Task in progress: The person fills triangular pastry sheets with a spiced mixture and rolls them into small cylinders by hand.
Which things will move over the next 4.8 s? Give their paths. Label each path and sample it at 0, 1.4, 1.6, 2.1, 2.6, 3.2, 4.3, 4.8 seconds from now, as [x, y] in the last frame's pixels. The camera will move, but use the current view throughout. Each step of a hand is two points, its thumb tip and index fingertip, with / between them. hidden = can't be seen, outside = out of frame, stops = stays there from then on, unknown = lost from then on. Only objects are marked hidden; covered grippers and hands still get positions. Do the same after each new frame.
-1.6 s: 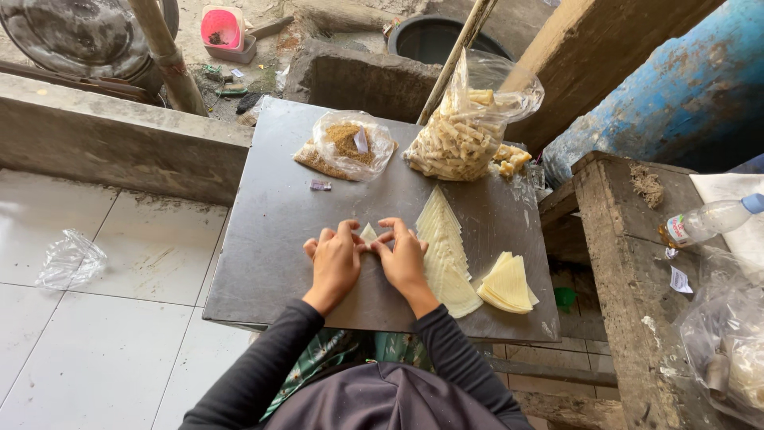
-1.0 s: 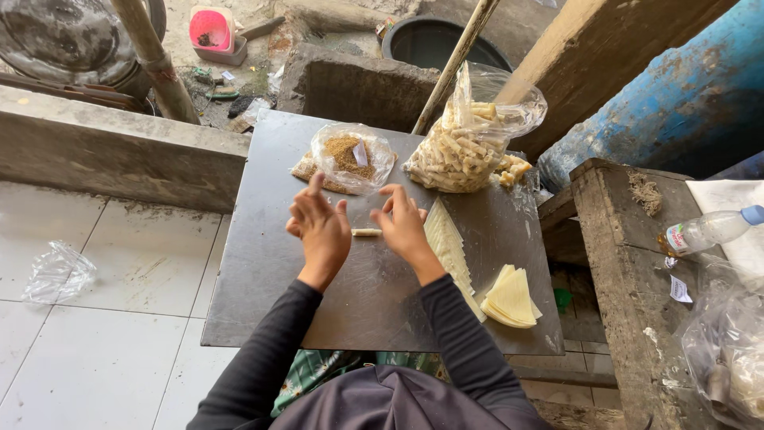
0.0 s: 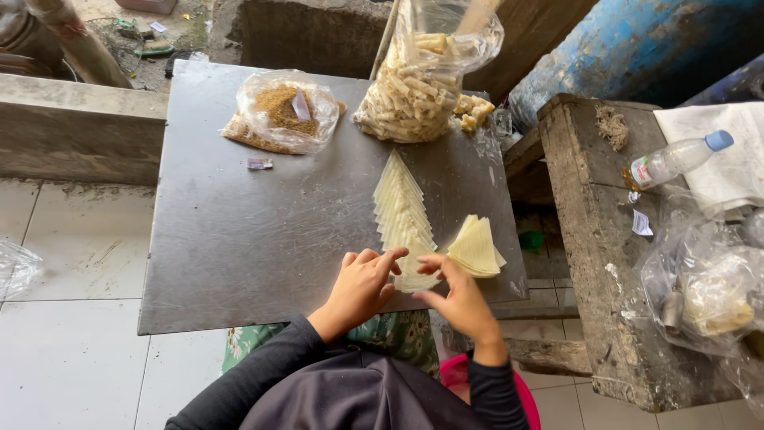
small purple-white paper scoop: [301, 105] [301, 105] [301, 105] [296, 114] [297, 125] [299, 128] [296, 118] [322, 197]
left hand: [389, 287]/[404, 249] [269, 253]/[254, 230] [279, 256]/[266, 232] [279, 255]/[269, 231] [280, 254]/[271, 232] [303, 250]/[283, 221] [295, 243]/[288, 219] [292, 245]/[277, 220]
right hand: [413, 294]/[416, 257] [300, 195]/[295, 181] [293, 132]/[295, 109] [304, 110]/[298, 98] [298, 133]/[291, 107] [305, 125]/[298, 107] [305, 117]/[301, 98] [333, 197]/[330, 180]

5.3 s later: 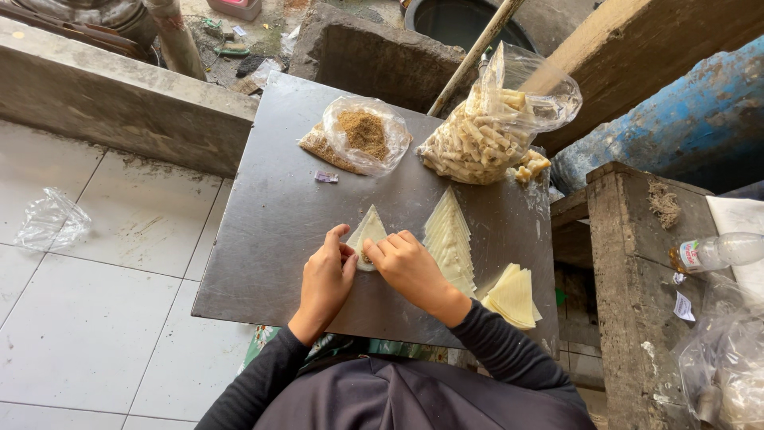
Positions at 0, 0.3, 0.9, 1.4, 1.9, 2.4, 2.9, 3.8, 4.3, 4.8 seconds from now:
triangular pastry sheet: [368, 236] [368, 236] [368, 236] [381, 238] [388, 238] [391, 240] [385, 235] stops
small purple-white paper scoop: [384, 180] [381, 159] [374, 121] [376, 141] stops
left hand: [352, 256]/[345, 228] [354, 255]/[345, 227] [357, 249]/[351, 227] [375, 254]/[372, 225] [378, 255]/[375, 225] [380, 257]/[375, 226] [378, 258]/[374, 227] [377, 257]/[382, 232] [374, 255]/[380, 232] [381, 244]/[378, 219]
right hand: [380, 258]/[369, 242] [394, 255]/[382, 239] [377, 129]/[378, 114] [399, 254]/[408, 235] [404, 259]/[410, 238] [412, 260]/[415, 235] [392, 253]/[394, 237] [388, 267]/[387, 226] [385, 263]/[389, 227] [386, 245]/[382, 218]

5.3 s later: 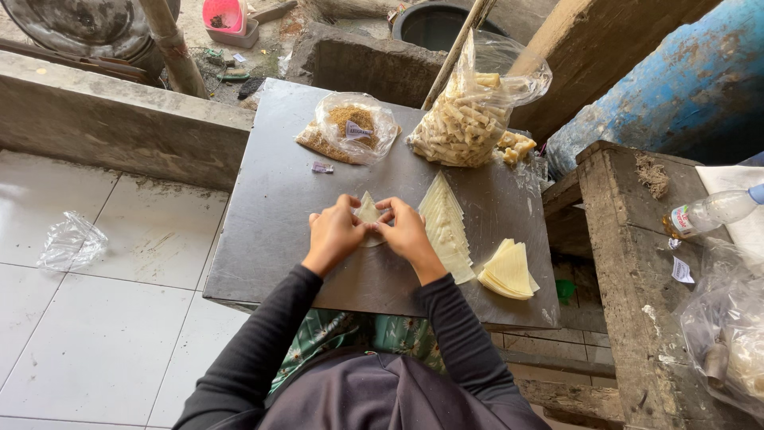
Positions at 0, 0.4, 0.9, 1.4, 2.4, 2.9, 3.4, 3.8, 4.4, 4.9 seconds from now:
triangular pastry sheet: [366, 213] [366, 215] [367, 208] [365, 217] [360, 188] [367, 196] [501, 51] hidden hidden hidden
small purple-white paper scoop: [357, 131] [357, 131] [357, 131] [357, 131] [357, 131] [357, 131] [357, 131] [348, 129] [349, 127] [375, 159]
left hand: [367, 224]/[356, 206] [356, 226]/[357, 207] [355, 219]/[357, 201] [358, 196]/[328, 160] [348, 231]/[324, 191] [350, 236]/[324, 191] [345, 235]/[323, 192] [340, 230]/[322, 194] [341, 231]/[326, 198] [344, 241]/[331, 211]
right hand: [374, 224]/[379, 207] [376, 225]/[370, 204] [373, 219]/[371, 197] [369, 189]/[381, 172] [384, 207]/[372, 170] [379, 202]/[374, 174] [508, 63]/[520, 39] [358, 140]/[355, 118] [358, 120]/[351, 123] [386, 159]/[382, 157]

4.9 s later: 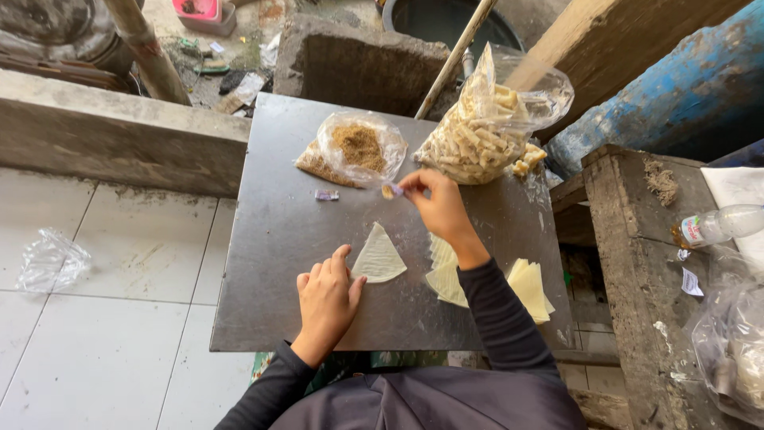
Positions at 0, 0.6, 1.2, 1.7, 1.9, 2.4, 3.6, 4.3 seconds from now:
triangular pastry sheet: [378, 257] [378, 257] [378, 257] [378, 257] [383, 257] [384, 252] [375, 245] [372, 237]
small purple-white paper scoop: [392, 190] [378, 268] [379, 162] [349, 137] stops
left hand: [362, 279]/[347, 248] [349, 275]/[343, 248] [363, 272]/[351, 243] [375, 271]/[367, 241] [377, 267]/[370, 240] [379, 267]/[373, 238] [373, 273]/[372, 251] [371, 254]/[363, 229]
right hand: [404, 190]/[400, 187] [388, 274]/[387, 267] [393, 167]/[393, 160] [403, 263]/[406, 252] [401, 271]/[407, 267] [402, 266]/[407, 265] [382, 274]/[380, 264] [379, 258]/[384, 252]

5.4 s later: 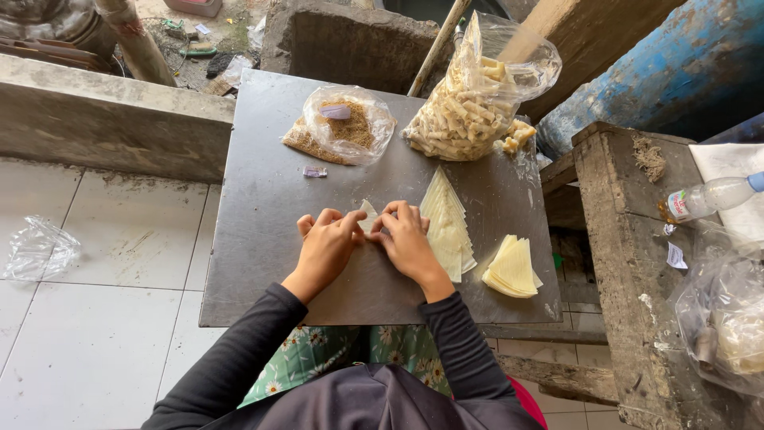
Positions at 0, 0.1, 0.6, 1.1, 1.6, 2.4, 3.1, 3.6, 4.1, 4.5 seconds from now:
triangular pastry sheet: hidden hidden hidden hidden hidden hidden [455, 252] [507, 215] [382, 189] [356, 229]
left hand: [358, 234]/[362, 216] [360, 233]/[364, 217] [360, 232]/[363, 211] [357, 227]/[362, 215] [356, 227]/[349, 204] [392, 234]/[389, 206] [462, 243]/[457, 222] [442, 265]/[457, 251] [343, 249]/[342, 227] [331, 250]/[322, 226]
right hand: [371, 237]/[376, 232] [372, 239]/[377, 233] [373, 232]/[375, 226] [371, 232]/[374, 226] [370, 228]/[377, 220] [465, 141]/[461, 139] [450, 261]/[461, 241] [523, 205]/[523, 197] [383, 206]/[380, 200] [371, 149]/[363, 141]

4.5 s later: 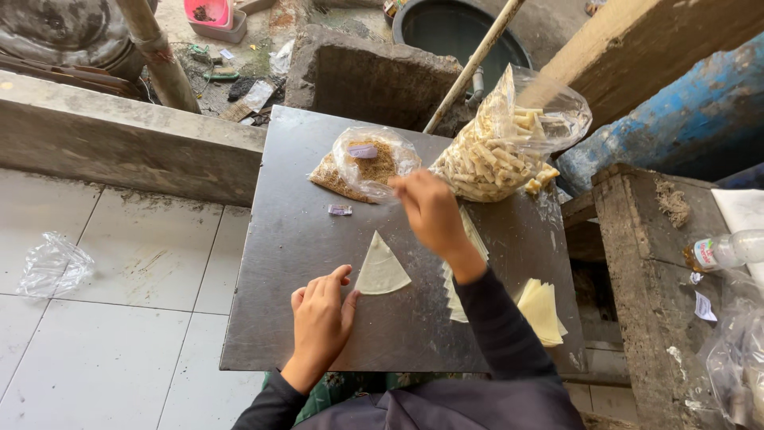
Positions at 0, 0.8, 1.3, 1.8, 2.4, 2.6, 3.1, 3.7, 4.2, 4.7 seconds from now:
small purple-white paper scoop: [363, 152] [354, 151] [372, 146] [366, 145] [395, 176] [391, 244] [380, 278] [389, 164] [370, 159] [370, 159]
left hand: [355, 292]/[348, 267] [357, 288]/[352, 261] [362, 289]/[355, 262] [361, 289]/[354, 263] [361, 290]/[354, 264] [361, 290]/[353, 264] [360, 290]/[352, 264] [368, 286]/[361, 260] [378, 280]/[375, 256] [378, 278]/[374, 255]
right hand: [400, 191]/[393, 184] [364, 152]/[365, 144] [382, 153]/[386, 150] [376, 146]/[375, 150] [403, 179]/[402, 176] [405, 242]/[400, 238] [390, 284]/[390, 279] [399, 167]/[402, 167] [413, 207]/[412, 202] [398, 277]/[402, 276]

